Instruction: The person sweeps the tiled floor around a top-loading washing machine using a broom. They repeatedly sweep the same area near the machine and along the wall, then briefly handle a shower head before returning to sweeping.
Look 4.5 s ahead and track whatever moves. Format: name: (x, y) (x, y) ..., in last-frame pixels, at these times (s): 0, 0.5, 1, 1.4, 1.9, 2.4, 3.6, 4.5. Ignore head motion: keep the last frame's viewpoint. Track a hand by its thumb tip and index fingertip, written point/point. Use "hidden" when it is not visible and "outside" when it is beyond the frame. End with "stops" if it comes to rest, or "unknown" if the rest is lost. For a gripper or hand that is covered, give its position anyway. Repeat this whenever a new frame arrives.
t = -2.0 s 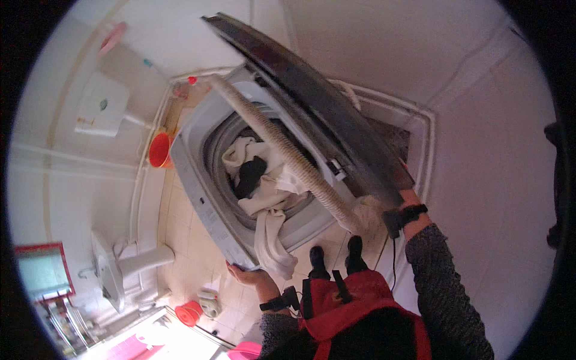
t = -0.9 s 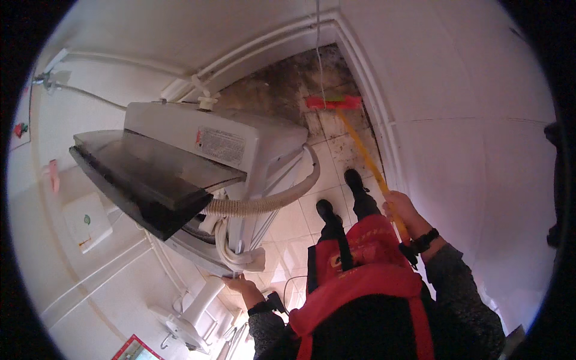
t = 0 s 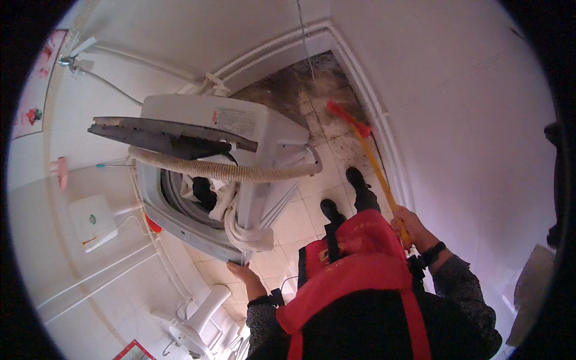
red broom with yellow handle: (373, 165) (351, 151) (383, 212) (365, 165) (382, 217) (350, 128) (369, 194) (353, 145)
left hand: (227, 262)/(228, 259) (226, 258)/(227, 253) (213, 265)/(205, 260) (213, 242)/(203, 239) (214, 241)/(205, 239) (214, 242)/(206, 239) (219, 234)/(207, 233) (219, 240)/(209, 238)
right hand: (396, 210)/(393, 209) (361, 181)/(360, 179) (408, 270)/(410, 261) (387, 211)/(386, 207) (408, 273)/(410, 266) (374, 166)/(373, 168) (389, 240)/(391, 245) (376, 181)/(379, 188)

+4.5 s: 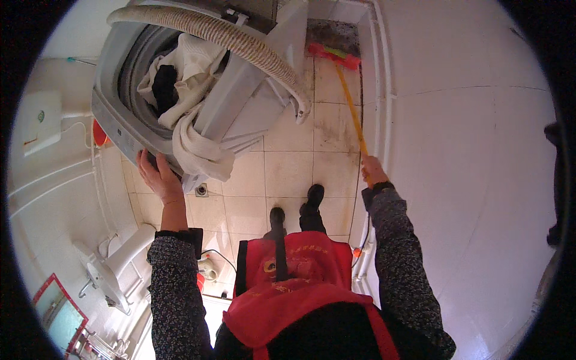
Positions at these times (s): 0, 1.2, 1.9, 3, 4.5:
red broom with yellow handle: (352, 108) (352, 242) (392, 173) (338, 180) (299, 230)
left hand: (160, 153)/(148, 148) (319, 216)/(322, 204) (392, 187)/(393, 188) (342, 219)/(339, 217) (300, 283)/(298, 285)
right hand: (363, 156)/(363, 165) (356, 301)/(349, 295) (381, 295)/(376, 278) (334, 259)/(346, 242) (294, 308)/(304, 294)

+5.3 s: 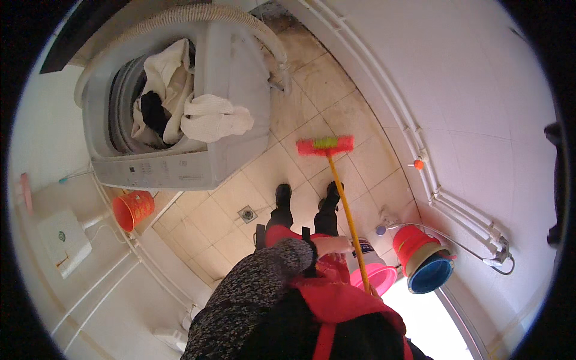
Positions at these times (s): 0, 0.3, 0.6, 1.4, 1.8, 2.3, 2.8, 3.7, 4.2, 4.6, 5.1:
red broom with yellow handle: (345, 202) (343, 154) (340, 117) (345, 102) (317, 57) (311, 50) (322, 45) (283, 23) outside outside outside
left hand: (354, 248)/(349, 254) (288, 205)/(286, 198) (231, 178)/(223, 164) (209, 126)/(176, 115) (207, 130)/(178, 119) (208, 133)/(181, 121) (198, 122)/(174, 125) (202, 122)/(176, 125) (176, 117)/(152, 122) unknown
right hand: (365, 293)/(371, 281) (366, 225)/(366, 220) (367, 179)/(366, 173) (380, 158)/(378, 158) (357, 103)/(356, 105) (354, 93)/(353, 87) (385, 86)/(381, 77) (338, 43)/(336, 39) (275, 5)/(281, 10) outside outside

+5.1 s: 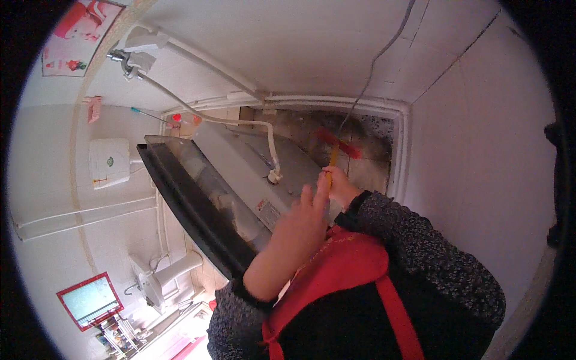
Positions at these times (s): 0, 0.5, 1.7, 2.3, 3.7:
red broom with yellow handle: (333, 160) (363, 140) (361, 136) (372, 148) (366, 149)
left hand: (326, 224)/(320, 184) (360, 170)/(354, 153) (345, 162)/(345, 155) (347, 175)/(347, 169) (360, 192)/(360, 184)
right hand: (326, 168)/(324, 172) (357, 151)/(350, 154) (349, 147)/(346, 151) (359, 155)/(358, 158) (357, 163)/(356, 168)

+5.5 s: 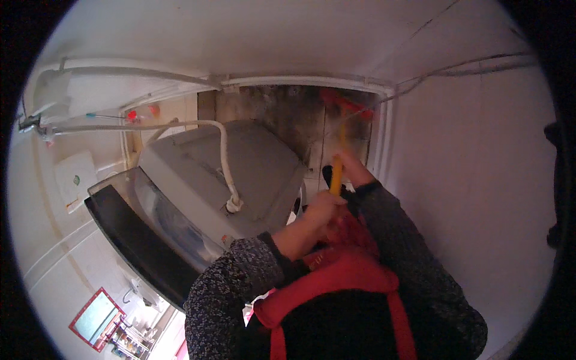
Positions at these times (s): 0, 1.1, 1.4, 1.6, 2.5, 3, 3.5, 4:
red broom with yellow handle: (341, 142) (323, 143) (344, 140) (305, 155) (303, 154) (308, 171) (341, 158) (324, 170)
left hand: (344, 205)/(342, 203) (347, 203)/(343, 199) (345, 211)/(342, 204) (330, 217)/(328, 215) (338, 212)/(336, 214) (334, 235)/(331, 235) (349, 231)/(345, 227) (345, 236)/(344, 230)
right hand: (333, 151)/(333, 158) (321, 152)/(323, 152) (338, 155)/(340, 153) (305, 170)/(307, 169) (309, 164)/(310, 165) (309, 180)/(309, 181) (337, 171)/(337, 172) (326, 176)/(327, 180)

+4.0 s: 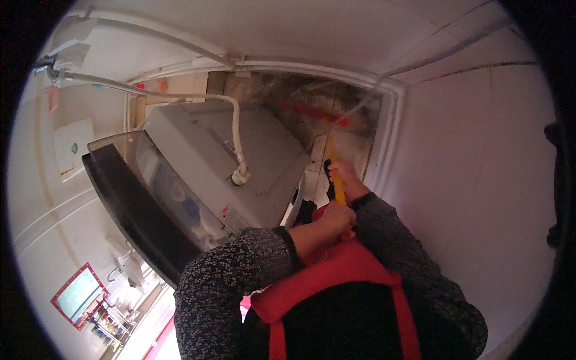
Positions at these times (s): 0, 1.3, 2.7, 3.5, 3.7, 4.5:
red broom with yellow handle: (333, 156) (285, 118) (357, 141) (353, 136) (357, 142) (364, 134)
left hand: (349, 222)/(348, 217) (310, 172)/(307, 171) (362, 213)/(359, 205) (332, 185)/(326, 187) (335, 188)/(326, 192) (338, 167)/(333, 165)
right hand: (333, 163)/(333, 167) (284, 126)/(285, 128) (352, 155)/(355, 154) (344, 140)/(343, 144) (345, 145)/(345, 149) (353, 134)/(351, 137)

